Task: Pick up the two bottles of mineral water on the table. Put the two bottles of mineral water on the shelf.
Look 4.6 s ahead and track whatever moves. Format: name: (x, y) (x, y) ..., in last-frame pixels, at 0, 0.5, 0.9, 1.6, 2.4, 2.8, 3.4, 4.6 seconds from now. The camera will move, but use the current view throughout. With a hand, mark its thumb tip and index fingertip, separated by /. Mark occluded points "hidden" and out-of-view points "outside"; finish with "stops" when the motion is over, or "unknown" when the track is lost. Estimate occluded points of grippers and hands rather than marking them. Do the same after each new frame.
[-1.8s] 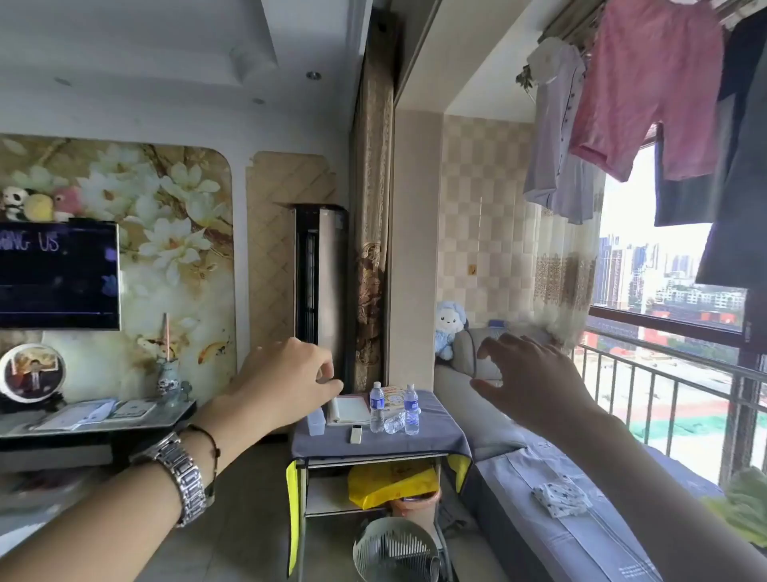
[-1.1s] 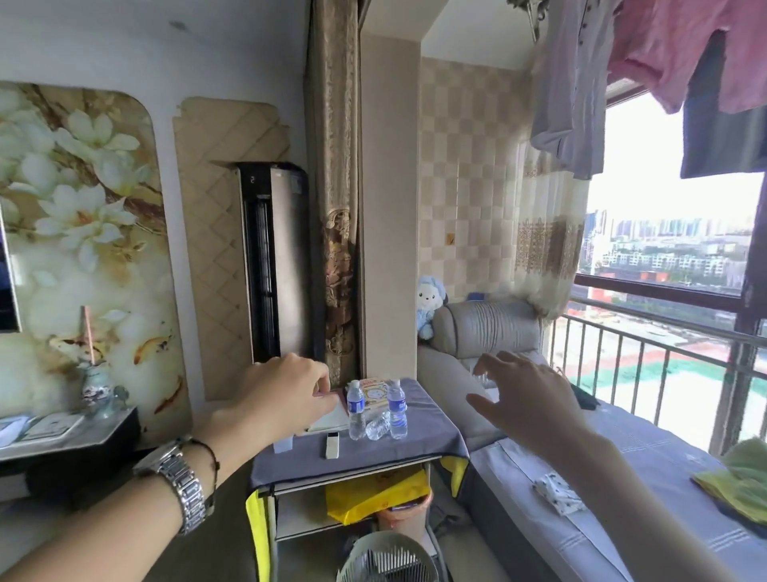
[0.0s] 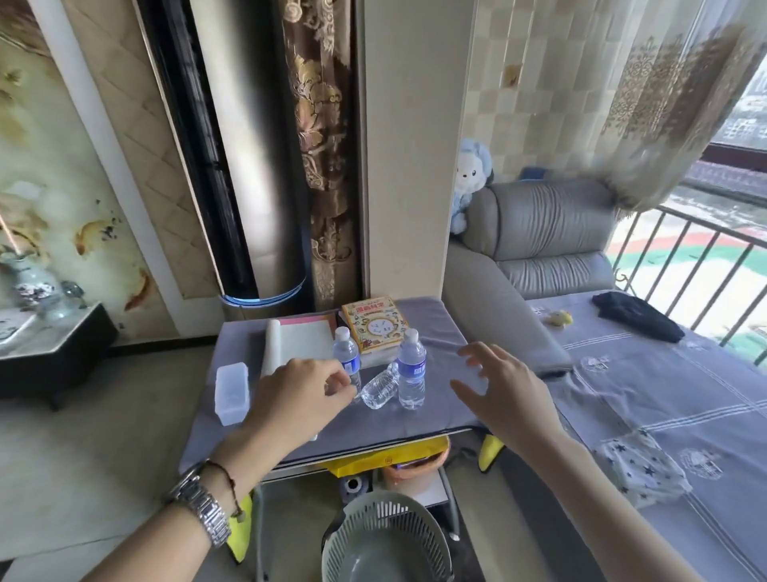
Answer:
clear water bottle with blue label: (346, 364) (346, 364) (346, 364) (346, 364) (346, 367) (346, 356) (313, 295) hidden
clear water bottle with blue label: (411, 370) (411, 370) (411, 370) (410, 364) (407, 368) (410, 358) (386, 286) outside
left hand: (358, 379)/(350, 380) (373, 365)/(374, 361) (384, 377)/(385, 371) (366, 376)/(358, 367) (364, 372)/(333, 355) (362, 360)/(332, 342) (337, 295)/(295, 269) unknown
right hand: (453, 379)/(455, 354) (411, 366)/(426, 334) (399, 381)/(424, 342) (394, 372)/(417, 338) (390, 379)/(409, 345) (391, 369)/(413, 336) (362, 293)/(394, 250) outside

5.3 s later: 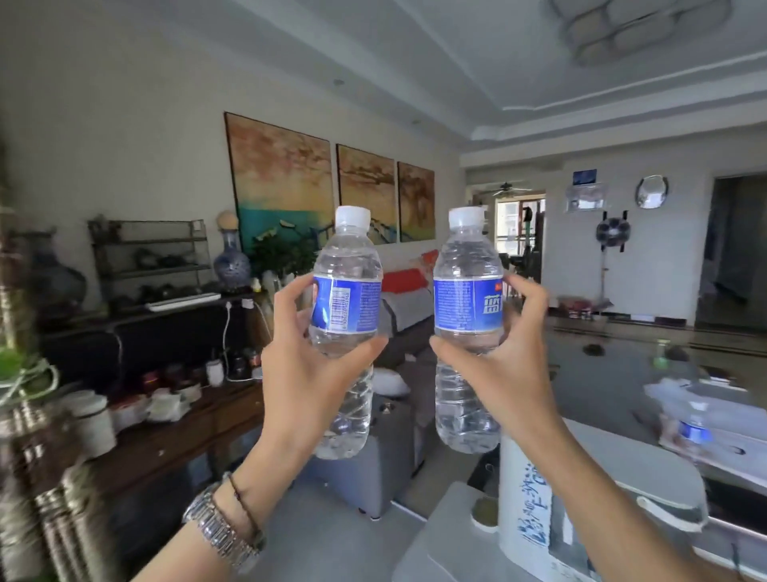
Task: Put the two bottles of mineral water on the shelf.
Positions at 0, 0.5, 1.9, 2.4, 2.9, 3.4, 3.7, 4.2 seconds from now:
clear water bottle with blue label: (345, 334) (230, 314) (178, 271) (181, 257) (170, 239) (164, 210) (161, 212) (162, 216)
clear water bottle with blue label: (467, 332) (316, 304) (217, 267) (210, 256) (196, 243) (192, 213) (187, 213) (185, 216)
left hand: (384, 342)/(323, 280) (258, 313)/(208, 282) (192, 271)/(167, 255) (192, 258)/(171, 244) (181, 240)/(162, 226) (176, 209)/(156, 197) (172, 210)/(152, 199) (173, 214)/(154, 203)
right hand: (434, 345)/(492, 280) (297, 315)/(325, 275) (207, 270)/(222, 252) (201, 260)/(214, 244) (187, 244)/(199, 230) (184, 213)/(197, 201) (178, 213)/(191, 201) (176, 216)/(188, 204)

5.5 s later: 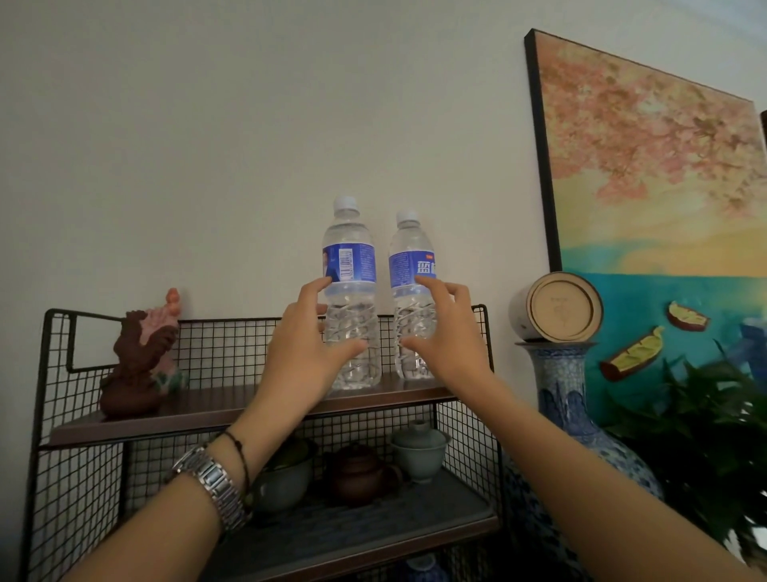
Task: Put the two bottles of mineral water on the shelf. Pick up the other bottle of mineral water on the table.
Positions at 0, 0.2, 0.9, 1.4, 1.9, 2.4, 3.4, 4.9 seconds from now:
clear water bottle with blue label: (350, 295) (350, 296) (348, 295) (350, 295) (368, 298) (378, 300) (396, 307) hidden
left hand: (370, 340)/(334, 274) (370, 340)/(334, 274) (367, 340)/(333, 274) (368, 340)/(334, 274) (379, 342)/(352, 285) (390, 343)/(361, 287) (662, 406)/(630, 377) unknown
right hand: (400, 337)/(414, 277) (399, 337)/(415, 277) (416, 334)/(422, 287) (408, 337)/(422, 295) (479, 333)/(477, 303) (488, 347)/(486, 319) outside unknown

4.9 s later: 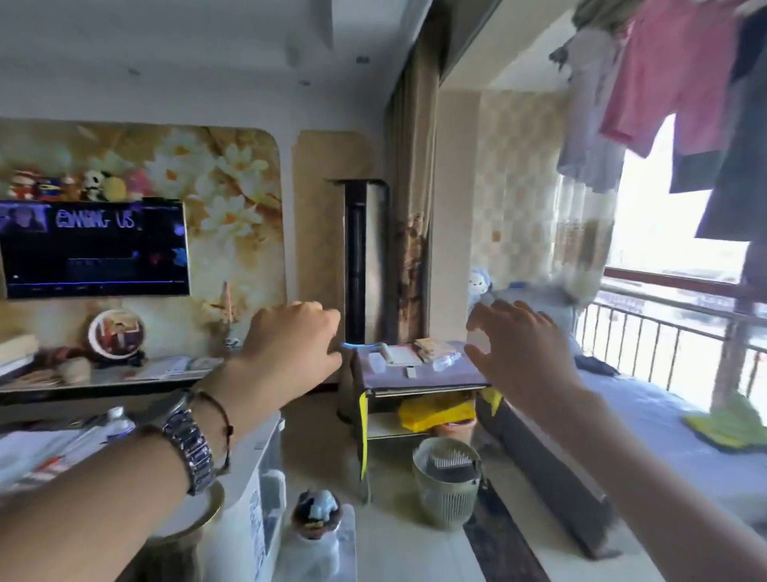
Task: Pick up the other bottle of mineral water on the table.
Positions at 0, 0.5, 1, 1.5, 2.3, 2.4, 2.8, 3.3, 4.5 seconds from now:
left hand: (344, 339)/(333, 324) (404, 335)/(399, 326) (454, 330)/(446, 324) (439, 321)/(434, 318) (441, 321)/(438, 320) (441, 323)/(438, 322) (441, 331)/(438, 331) (450, 348)/(448, 342) (455, 352)/(449, 341)
right hand: (465, 334)/(466, 319) (494, 339)/(495, 329) (510, 326)/(509, 321) (480, 322)/(480, 318) (471, 321)/(471, 318) (469, 322)/(469, 320) (463, 332)/(465, 330) (466, 344)/(466, 343) (465, 348)/(465, 347)

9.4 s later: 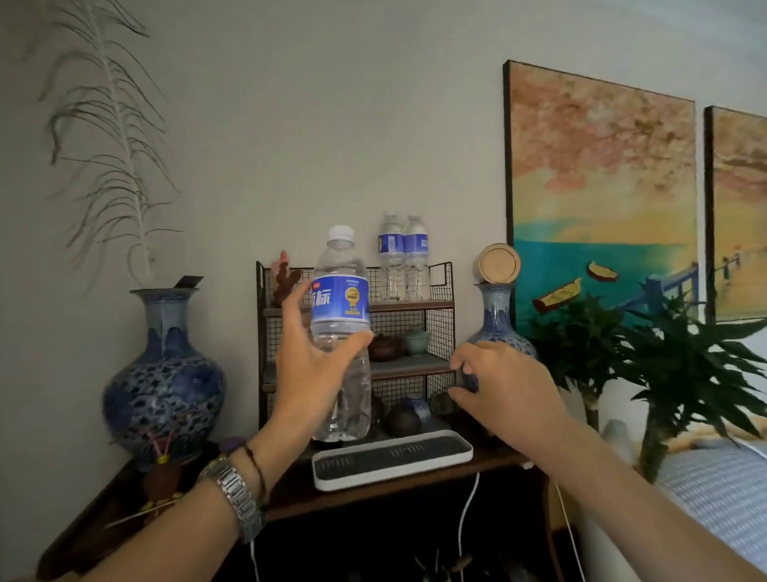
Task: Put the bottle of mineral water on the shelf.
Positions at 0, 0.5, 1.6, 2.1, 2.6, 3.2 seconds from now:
clear water bottle with blue label: (340, 334) (353, 269) (364, 256) stops
left hand: (373, 335)/(323, 277) (372, 271)/(342, 233) (381, 255)/(353, 229) (384, 261)/(358, 231) (371, 284)/(363, 243) (370, 286)/(364, 245)
right hand: (443, 383)/(446, 360) (411, 321)/(414, 310) (400, 314)/(399, 299) (402, 322)/(400, 302) stops

